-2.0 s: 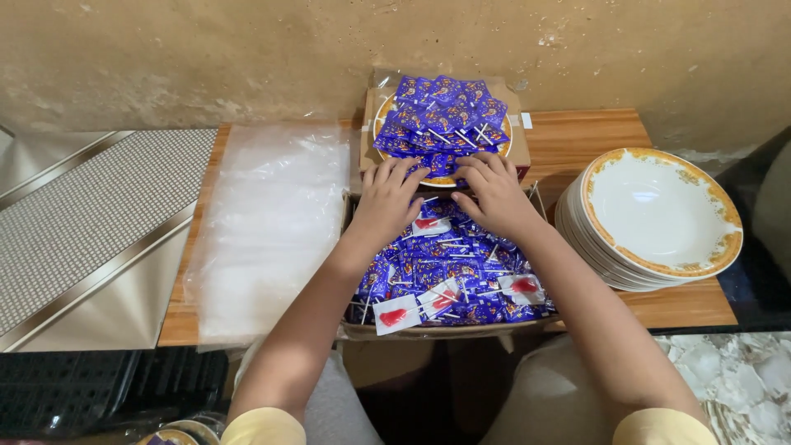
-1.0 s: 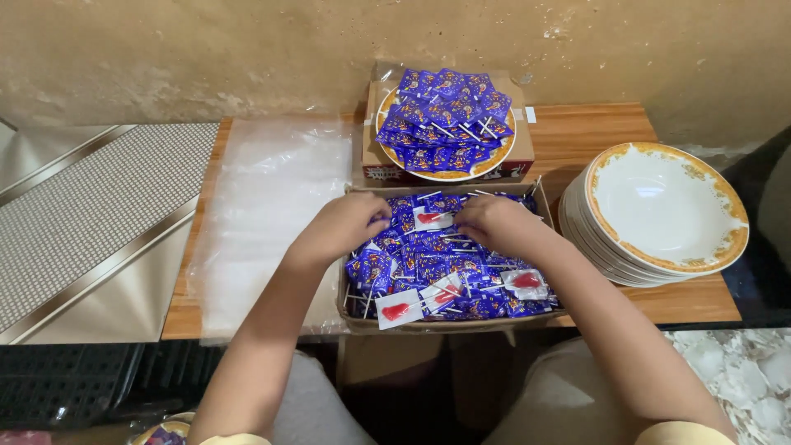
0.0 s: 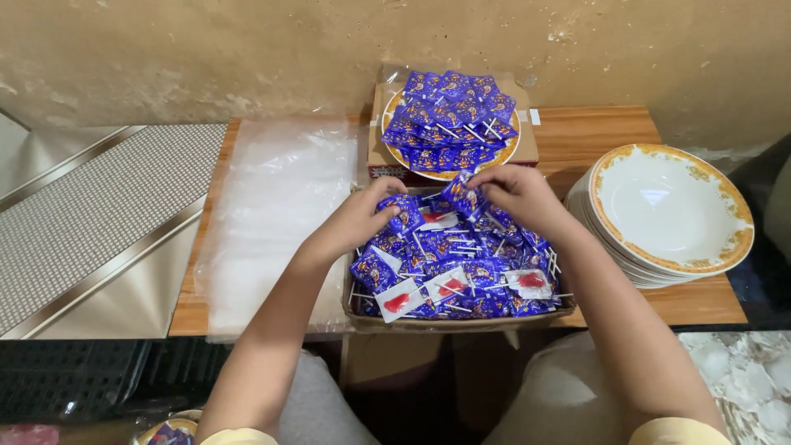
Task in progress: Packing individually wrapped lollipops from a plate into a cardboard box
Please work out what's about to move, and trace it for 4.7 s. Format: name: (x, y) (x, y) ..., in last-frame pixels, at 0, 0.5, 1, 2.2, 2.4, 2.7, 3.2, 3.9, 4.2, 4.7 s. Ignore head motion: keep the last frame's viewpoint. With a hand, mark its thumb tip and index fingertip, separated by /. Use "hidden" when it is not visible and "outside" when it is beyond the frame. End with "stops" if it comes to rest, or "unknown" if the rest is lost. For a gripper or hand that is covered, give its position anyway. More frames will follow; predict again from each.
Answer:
purple-wrapped lollipop with red candy: (463, 194) (531, 149) (531, 148) (480, 159) (472, 160) (467, 161) hidden hidden hidden hidden
purple-wrapped lollipop: (402, 214) (411, 215) (408, 218) (417, 158) (428, 161) (439, 163) hidden hidden hidden hidden
left hand: (398, 207)/(406, 185) (398, 205)/(411, 206) (395, 219)/(411, 212) (401, 167)/(405, 160) (417, 170)/(423, 166) (436, 177)/(443, 174) (448, 199)/(454, 169) (385, 164)/(368, 127) (397, 155)/(375, 114) (388, 155)/(370, 133)
right hand: (484, 192)/(471, 189) (539, 142)/(543, 137) (529, 162)/(538, 141) (480, 178)/(482, 160) (472, 185)/(475, 160) (472, 184)/(475, 162) (467, 190)/(468, 163) (517, 151)/(528, 139) (507, 155)/(521, 122) (503, 155)/(516, 136)

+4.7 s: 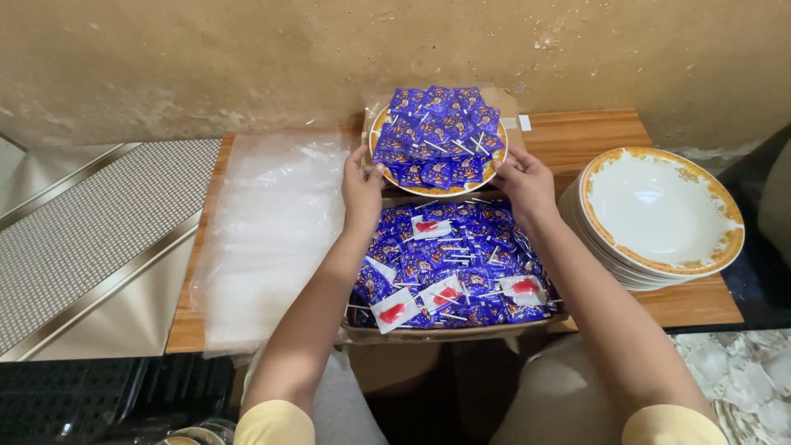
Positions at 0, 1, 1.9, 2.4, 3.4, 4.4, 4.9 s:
gold-rimmed plate of lollipops: (438, 142) (448, 138) (450, 125) (441, 142) stops
clear plastic bag: (434, 127) (441, 142) (446, 182) (443, 186) (449, 191) stops
left hand: (379, 166)/(362, 145) (396, 185)/(400, 169) (376, 265)/(392, 248) (372, 203)/(377, 206) (385, 206)/(394, 204) (359, 121)/(359, 111) (354, 111)/(343, 98)
right hand: (493, 163)/(506, 144) (484, 169)/(492, 160) (472, 152)/(490, 145) (422, 244)/(426, 210) (515, 190)/(520, 195) (517, 174)/(518, 182) (520, 178)/(522, 186)

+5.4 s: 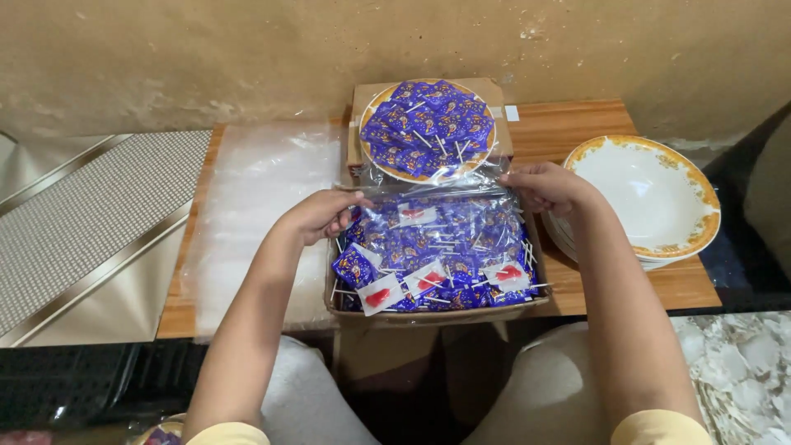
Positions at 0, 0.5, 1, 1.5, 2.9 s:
gold-rimmed plate of lollipops: (428, 131) (428, 131) (428, 131) (423, 132) (417, 165)
clear plastic bag: (435, 180) (435, 180) (429, 170) (430, 153) (419, 180)
left hand: (361, 195)/(367, 203) (364, 198)/(376, 205) (364, 193)/(362, 188) (385, 187)/(382, 186) (372, 187)/(379, 187)
right hand: (501, 181)/(515, 194) (505, 181)/(510, 191) (505, 170)/(516, 175) (449, 169)/(458, 171) (503, 171)/(476, 169)

